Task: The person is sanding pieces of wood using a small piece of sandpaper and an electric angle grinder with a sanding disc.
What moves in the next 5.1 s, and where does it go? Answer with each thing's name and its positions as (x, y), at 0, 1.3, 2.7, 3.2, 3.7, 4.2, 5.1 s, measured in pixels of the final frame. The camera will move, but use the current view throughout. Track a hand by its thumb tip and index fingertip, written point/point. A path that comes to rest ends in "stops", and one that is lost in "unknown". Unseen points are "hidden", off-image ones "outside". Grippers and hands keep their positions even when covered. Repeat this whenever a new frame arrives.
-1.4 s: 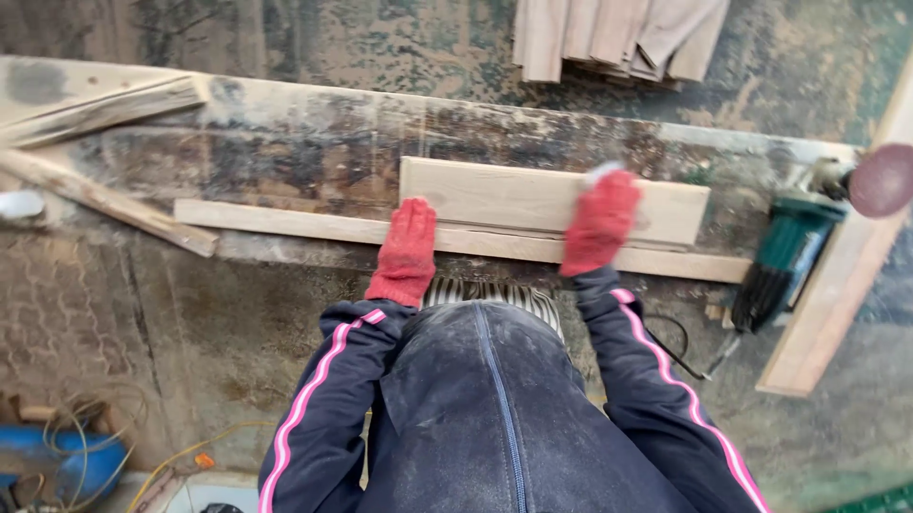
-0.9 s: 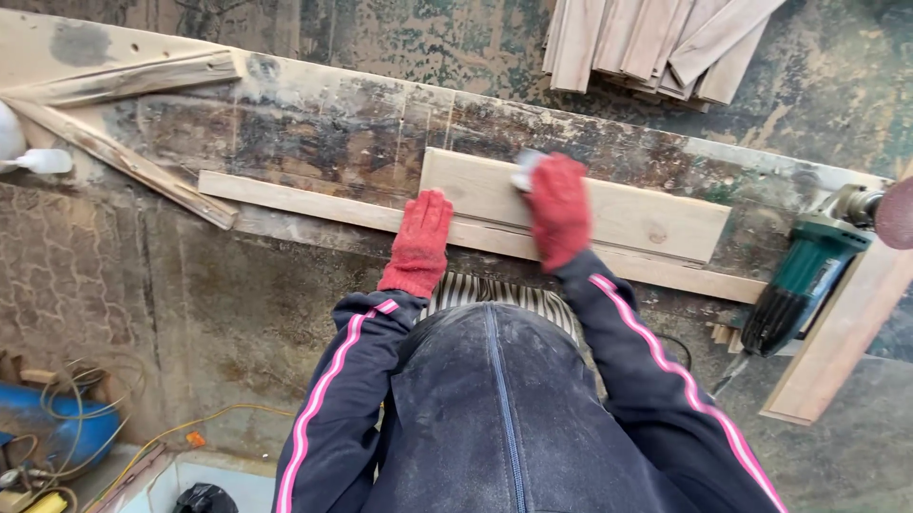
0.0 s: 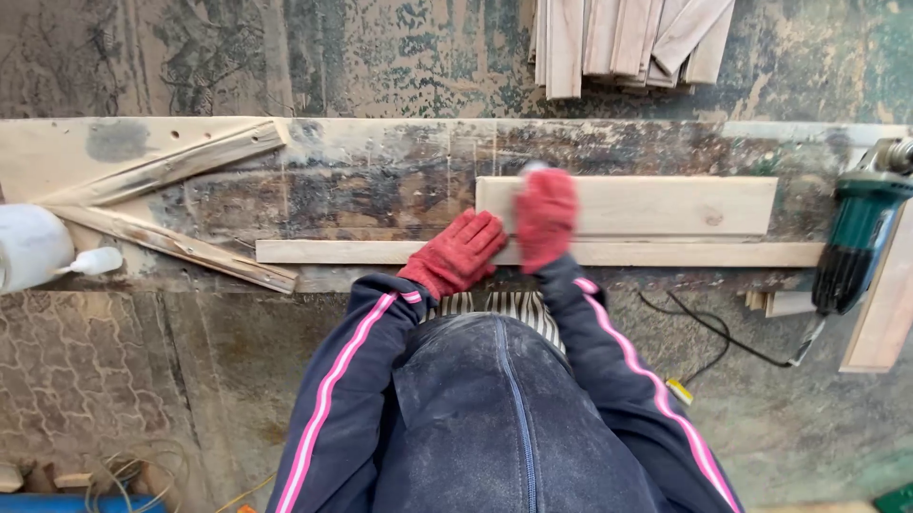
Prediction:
small piece of sandpaper: (534, 171) (494, 179) (714, 183) (711, 192) (701, 157) (613, 181) (627, 194)
short pale wooden plank with a knot: (626, 207) (620, 201) (613, 187) (622, 194) (607, 189) (625, 188) (628, 186)
left hand: (500, 264)/(506, 234) (492, 256)/(499, 226) (488, 255)/(494, 222) (493, 256)/(500, 222) (495, 259)/(499, 221) (577, 186)/(581, 146) (592, 181)/(587, 146)
right hand: (522, 191)/(534, 177) (489, 197)/(501, 173) (685, 200)/(705, 187) (676, 203)/(703, 190) (670, 182)/(685, 164) (599, 203)/(614, 175) (641, 205)/(658, 183)

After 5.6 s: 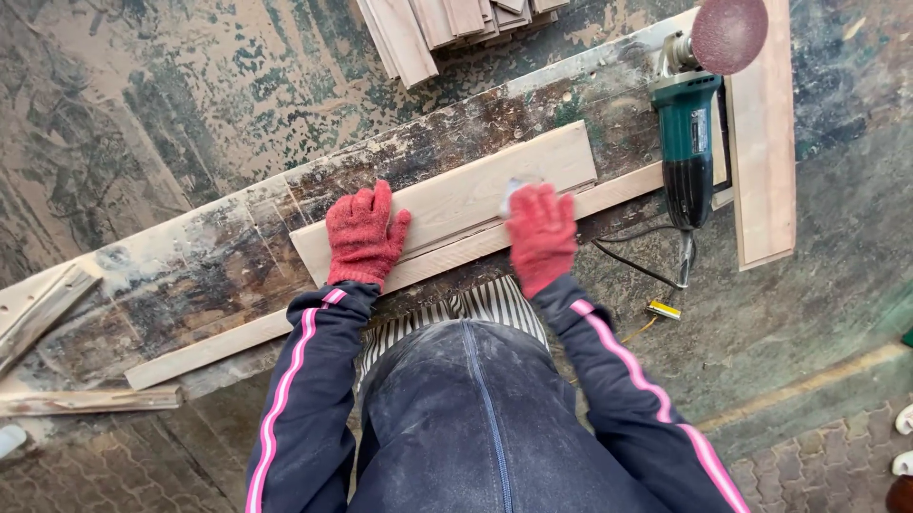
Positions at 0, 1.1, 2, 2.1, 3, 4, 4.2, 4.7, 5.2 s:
small piece of sandpaper: (514, 195) (512, 188) (508, 187) (472, 223) (469, 215) (166, 342) (219, 321) (268, 332) (332, 317)
short pale wooden plank with a knot: (445, 204) (443, 210) (442, 210) (442, 212) (437, 205) (402, 225) (399, 235) (421, 221) (408, 221)
left hand: (408, 212)/(386, 183) (408, 215)/(386, 185) (407, 215)/(386, 186) (407, 215)/(387, 185) (404, 214)/(381, 184) (259, 259)/(268, 245) (264, 262)/(270, 248) (278, 258)/(281, 245) (306, 265)/(309, 229)
right hand: (516, 212)/(527, 187) (515, 200)/(525, 178) (506, 195)/(516, 177) (473, 230)/(477, 205) (471, 219)/(472, 198) (299, 292)/(288, 275) (344, 277)/(338, 255) (367, 273)/(360, 253) (386, 269)/(376, 253)

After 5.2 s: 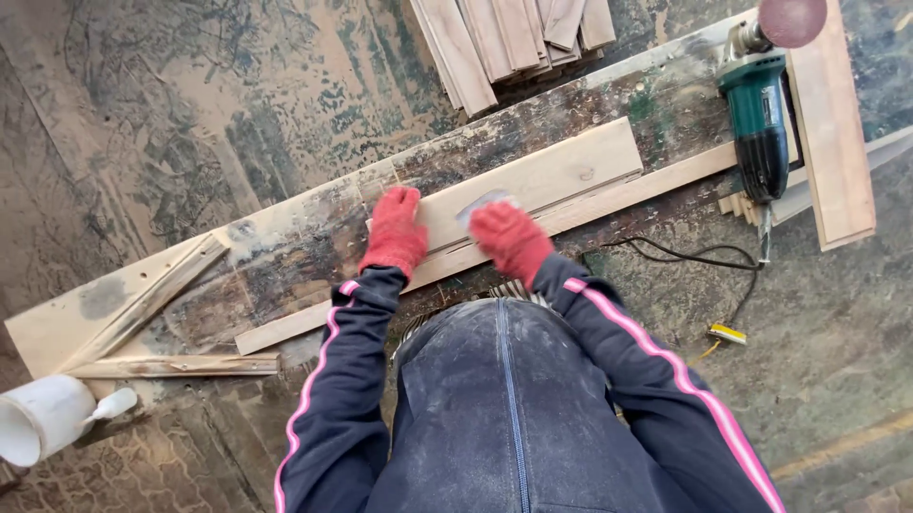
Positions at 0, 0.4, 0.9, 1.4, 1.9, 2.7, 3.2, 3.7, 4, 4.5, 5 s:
small piece of sandpaper: (484, 208) (483, 203) (630, 130) (831, 110) stops
short pale wooden plank with a knot: (506, 192) (508, 185) (496, 181) (517, 186) (488, 121) (851, 359) (758, 392) (809, 300) (841, 242) hidden hidden
left hand: (409, 231)/(415, 198) (423, 225)/(420, 192) (428, 230)/(419, 187) (452, 220)/(433, 184) (421, 183)/(412, 172) (797, 363)/(772, 346) outside outside outside outside (892, 164)/outside
right hand: (486, 232)/(478, 217) (479, 235)/(473, 221) (625, 153)/(640, 129) (615, 290)/(636, 277) (623, 352)/(630, 346) (748, 380)/(755, 380) (727, 392)/(715, 397) (782, 317)/(765, 320) (793, 265)/(791, 264) (752, 241)/(750, 246) outside

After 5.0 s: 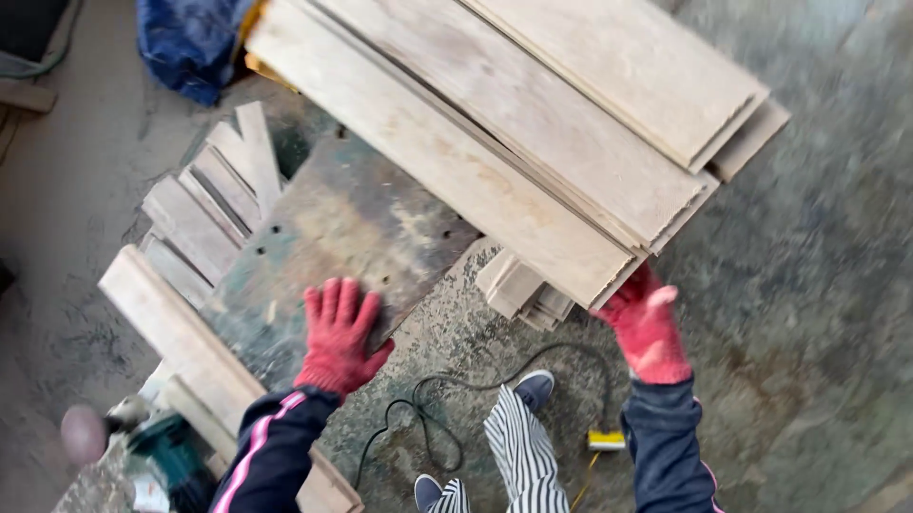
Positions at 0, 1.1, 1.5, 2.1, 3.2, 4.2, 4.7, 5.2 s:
long pale wooden plank with stains: (439, 160) (248, 451) outside outside outside (154, 395) (129, 440) hidden
green angle grinder with sanding disc: (168, 453) (168, 453) (168, 453) (168, 453) (168, 453) (168, 453) (168, 453) (308, 362)
left hand: (392, 346)/(376, 297) outside outside outside outside outside outside outside

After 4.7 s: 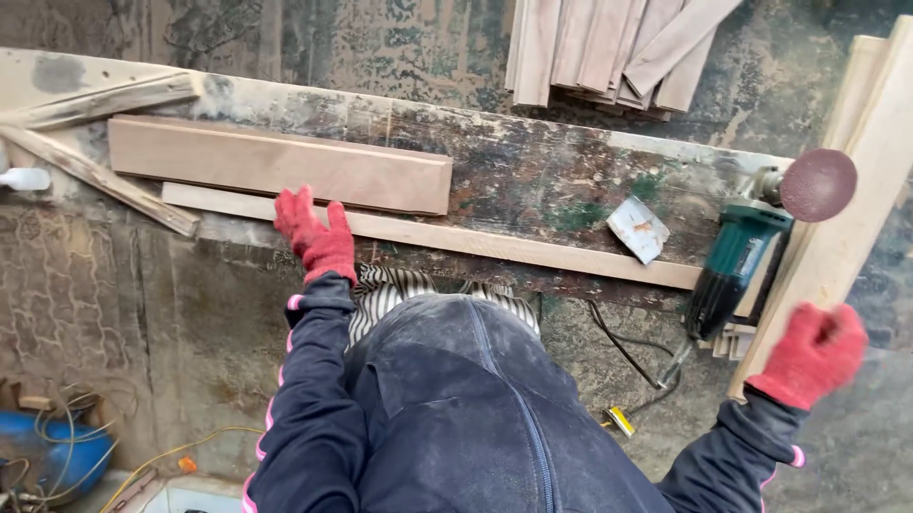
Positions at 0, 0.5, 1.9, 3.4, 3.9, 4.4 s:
long pale wooden plank with stains: (845, 214) hidden (463, 339) stops
long pinkish-brown wooden plank: (281, 165) (192, 169) stops
green angle grinder with sanding disc: (739, 256) (765, 263) (294, 275) (259, 334) (259, 282) (332, 291)
left hand: (344, 203)/(313, 185) (349, 224)/(329, 206) (218, 272)/(248, 258) (182, 421)/(232, 377) (192, 352)/(240, 306) (275, 341)/(318, 297)
right hand: (802, 309)/(831, 307) (725, 241)/(708, 279) (203, 350)/(235, 302) (135, 361)/(180, 339) (157, 294)/(204, 271) (227, 339)/(291, 324)

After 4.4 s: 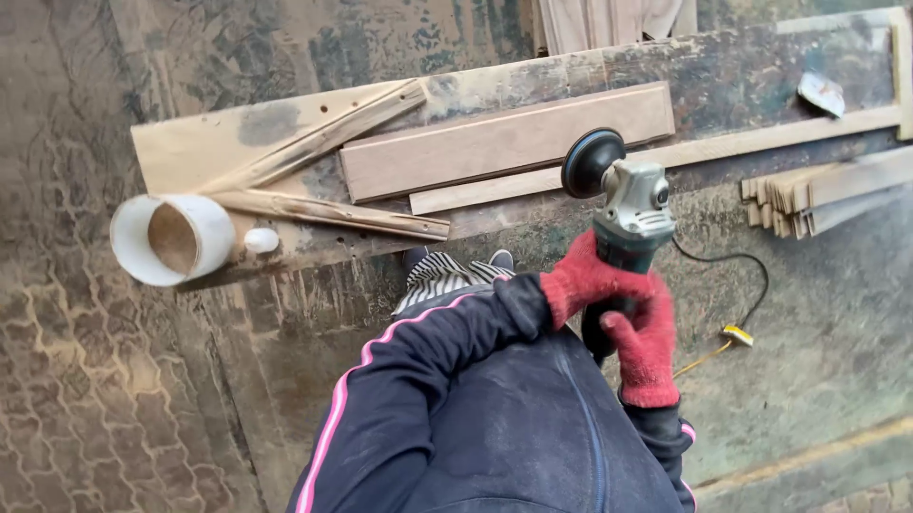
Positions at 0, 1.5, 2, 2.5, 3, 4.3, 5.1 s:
green angle grinder with sanding disc: (626, 249) (549, 183) (547, 182) (540, 182) (536, 178) (484, 177) (541, 175)
left hand: (659, 293)/(647, 247) (585, 179)/(555, 176) (581, 178)/(553, 177) (572, 175)/(547, 175) (567, 170)/(542, 171) (516, 157)/(505, 175) (569, 166)/(546, 170)
right hand: (605, 320)/(644, 280) (539, 247)/(558, 225) (546, 242)/(564, 223) (536, 250)/(554, 228) (540, 245)/(555, 222) (503, 241)/(515, 210) (541, 235)/(562, 217)

